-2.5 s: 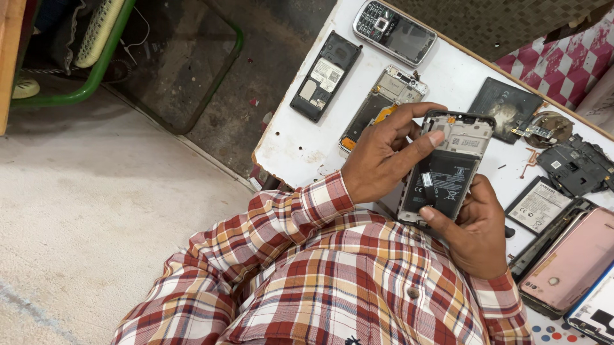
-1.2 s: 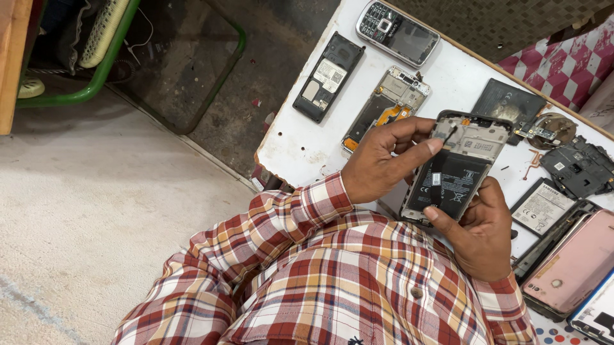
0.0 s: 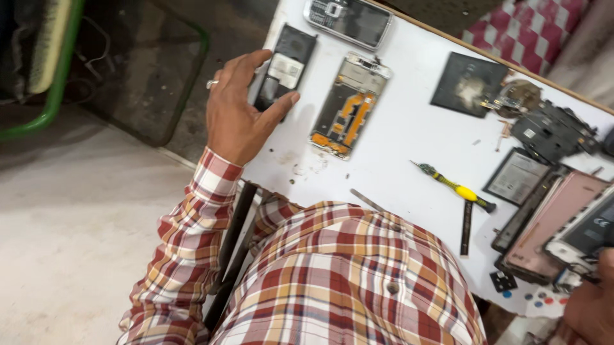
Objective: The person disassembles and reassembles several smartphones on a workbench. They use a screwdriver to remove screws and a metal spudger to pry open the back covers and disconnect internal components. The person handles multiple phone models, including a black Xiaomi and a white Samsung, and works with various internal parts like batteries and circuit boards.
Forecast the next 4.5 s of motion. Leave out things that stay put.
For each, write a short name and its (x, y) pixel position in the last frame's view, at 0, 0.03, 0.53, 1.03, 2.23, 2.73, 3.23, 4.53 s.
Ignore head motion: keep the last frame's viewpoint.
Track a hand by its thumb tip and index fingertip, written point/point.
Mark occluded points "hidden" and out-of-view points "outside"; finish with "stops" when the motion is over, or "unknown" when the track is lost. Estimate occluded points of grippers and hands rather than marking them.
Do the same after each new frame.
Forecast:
opened black smartphone with exposed battery: (592, 228) (599, 234) outside (549, 224) hidden (353, 141) (327, 133) (318, 120)
white smartphone frame with orange flex cables: (350, 106) (350, 106) (350, 106) (350, 106) (342, 142) (339, 136) (433, 156) (480, 187)
left hand: (294, 97)/(264, 53) (296, 98)/(265, 53) (298, 100)/(265, 52) (295, 94)/(252, 49) (329, 181)/(324, 102) (328, 169)/(324, 108) (391, 224)/(393, 159) (295, 151)/(315, 117)
right hand: (548, 252)/(560, 234) (553, 254)/(564, 236) (598, 280)/(590, 260) (556, 257)/(565, 241) unknown

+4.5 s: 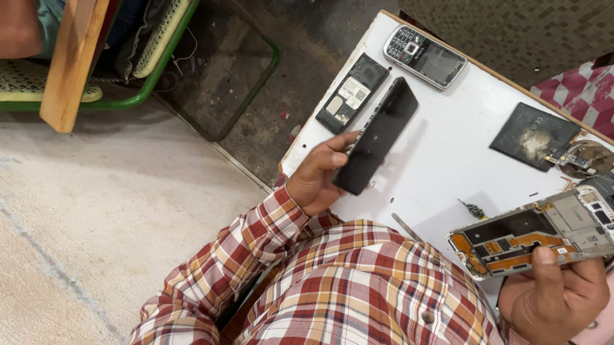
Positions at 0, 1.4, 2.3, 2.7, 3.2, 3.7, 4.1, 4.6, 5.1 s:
white smartphone frame with orange flex cables: (532, 235) (489, 224) (486, 202) (482, 206) (485, 212) (483, 223) (481, 226) (476, 222) (471, 213)
left hand: (351, 160)/(373, 134) (459, 214)/(476, 210) (452, 197)/(470, 181) (468, 257)/(486, 191) (468, 263)/(488, 201) (460, 273)/(488, 206) (456, 275)/(490, 210) (453, 273)/(479, 200) (453, 263)/(475, 188)
right hand: (541, 251)/(545, 233) (518, 240)/(512, 211) (493, 242)/(500, 216) (470, 237)/(476, 227) (500, 231)/(506, 227) (545, 236)/(558, 219) (553, 240)/(561, 222) (544, 241)/(552, 222) (540, 238)/(546, 218)

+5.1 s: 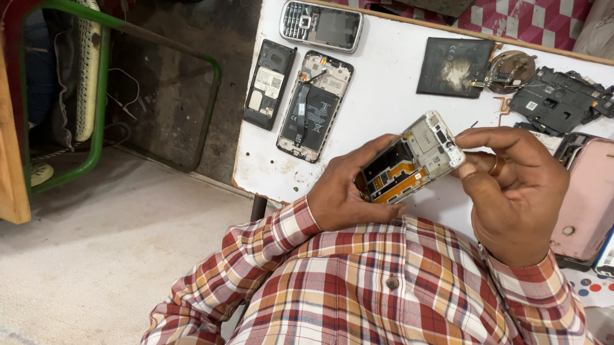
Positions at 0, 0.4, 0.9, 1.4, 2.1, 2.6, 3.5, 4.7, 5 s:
white smartphone frame with orange flex cables: (411, 161) (407, 160) (392, 173) (376, 185) (387, 158) (372, 154) (360, 135) (365, 137) (370, 140)
left hand: (401, 216)/(401, 136) (398, 213)/(399, 137) (387, 213)/(397, 140) (391, 203)/(378, 153) (376, 211)/(403, 160) (331, 155)/(401, 161) (322, 137)/(391, 132) (391, 169)/(366, 121) (395, 174)/(371, 125)
right hand: (469, 163)/(468, 142) (463, 163)/(468, 139) (411, 209)/(425, 184) (385, 223)/(414, 218) (423, 194)/(425, 183) (464, 177)/(458, 174) (434, 185)/(430, 182) (389, 207)/(392, 195) (391, 207)/(394, 195)

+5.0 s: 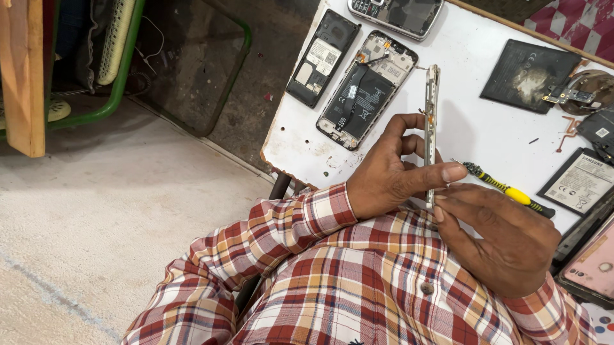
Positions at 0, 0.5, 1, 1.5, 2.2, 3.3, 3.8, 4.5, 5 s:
white smartphone frame with orange flex cables: (432, 136) (454, 125) (465, 123) (449, 124) (453, 122) (449, 114) (448, 111) (448, 116) (450, 117)
left hand: (461, 174)/(429, 123) (437, 142)/(426, 113) (423, 138)/(439, 120) (412, 135)/(427, 114) (411, 141)/(420, 102) (410, 148)/(414, 96) (409, 147)/(413, 95) (413, 151)/(416, 98) (417, 155)/(418, 99)
right hand: (438, 210)/(444, 198) (461, 197)/(476, 169) (476, 183)/(488, 154) (447, 183)/(461, 148) (451, 179)/(460, 148) (431, 166)/(450, 130) (429, 165)/(450, 129) (436, 174)/(451, 131) (435, 175)/(452, 134)

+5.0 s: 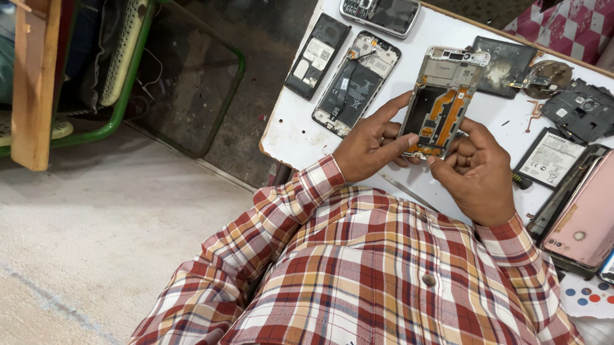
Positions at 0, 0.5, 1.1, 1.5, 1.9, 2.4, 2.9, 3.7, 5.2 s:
white smartphone frame with orange flex cables: (442, 103) (446, 105) (446, 107) (446, 107) (446, 108) (446, 109) (445, 110) (418, 128) (411, 136)
left hand: (413, 140)/(412, 88) (416, 139)/(415, 88) (417, 141)/(416, 89) (414, 142)/(414, 92) (413, 142)/(413, 93) (414, 143)/(414, 95) (415, 143)/(415, 93) (415, 128)/(417, 104) (415, 122)/(419, 111)
right hand: (430, 160)/(444, 120) (432, 161)/(447, 118) (432, 162)/(447, 122) (432, 163)/(447, 120) (431, 163)/(447, 120) (432, 164)/(447, 121) (432, 164)/(447, 121) (421, 185)/(431, 136) (414, 195)/(449, 116)

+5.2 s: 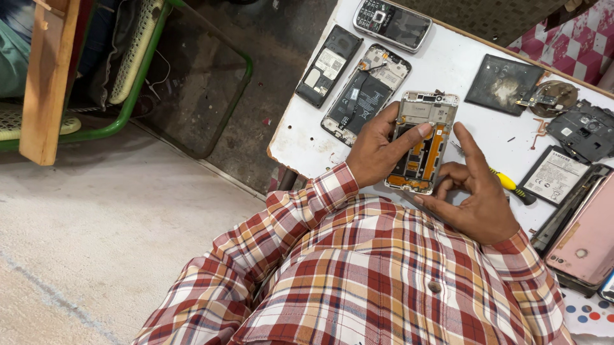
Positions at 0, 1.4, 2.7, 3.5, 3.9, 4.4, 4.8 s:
opened black smartphone with exposed battery: (366, 95) (366, 95) (366, 95) (366, 95) (363, 102) (368, 113) (499, 157)
white smartphone frame with orange flex cables: (422, 143) (401, 147) stops
small black phone body with white label: (329, 65) (323, 60) hidden (450, 189) (409, 174) (400, 167) (402, 144)
left hand: (425, 129)/(429, 118) (330, 84)/(301, 51) (431, 187)/(442, 156) (355, 126)/(331, 82) (361, 140)/(335, 89) (365, 129)/(351, 85) (440, 220)/(453, 142)
right hand: (421, 201)/(459, 124) (431, 197)/(437, 166) (447, 144)/(456, 119) (469, 184)/(524, 142) (432, 170)/(477, 119) (428, 182)/(440, 150) (503, 174)/(497, 156)

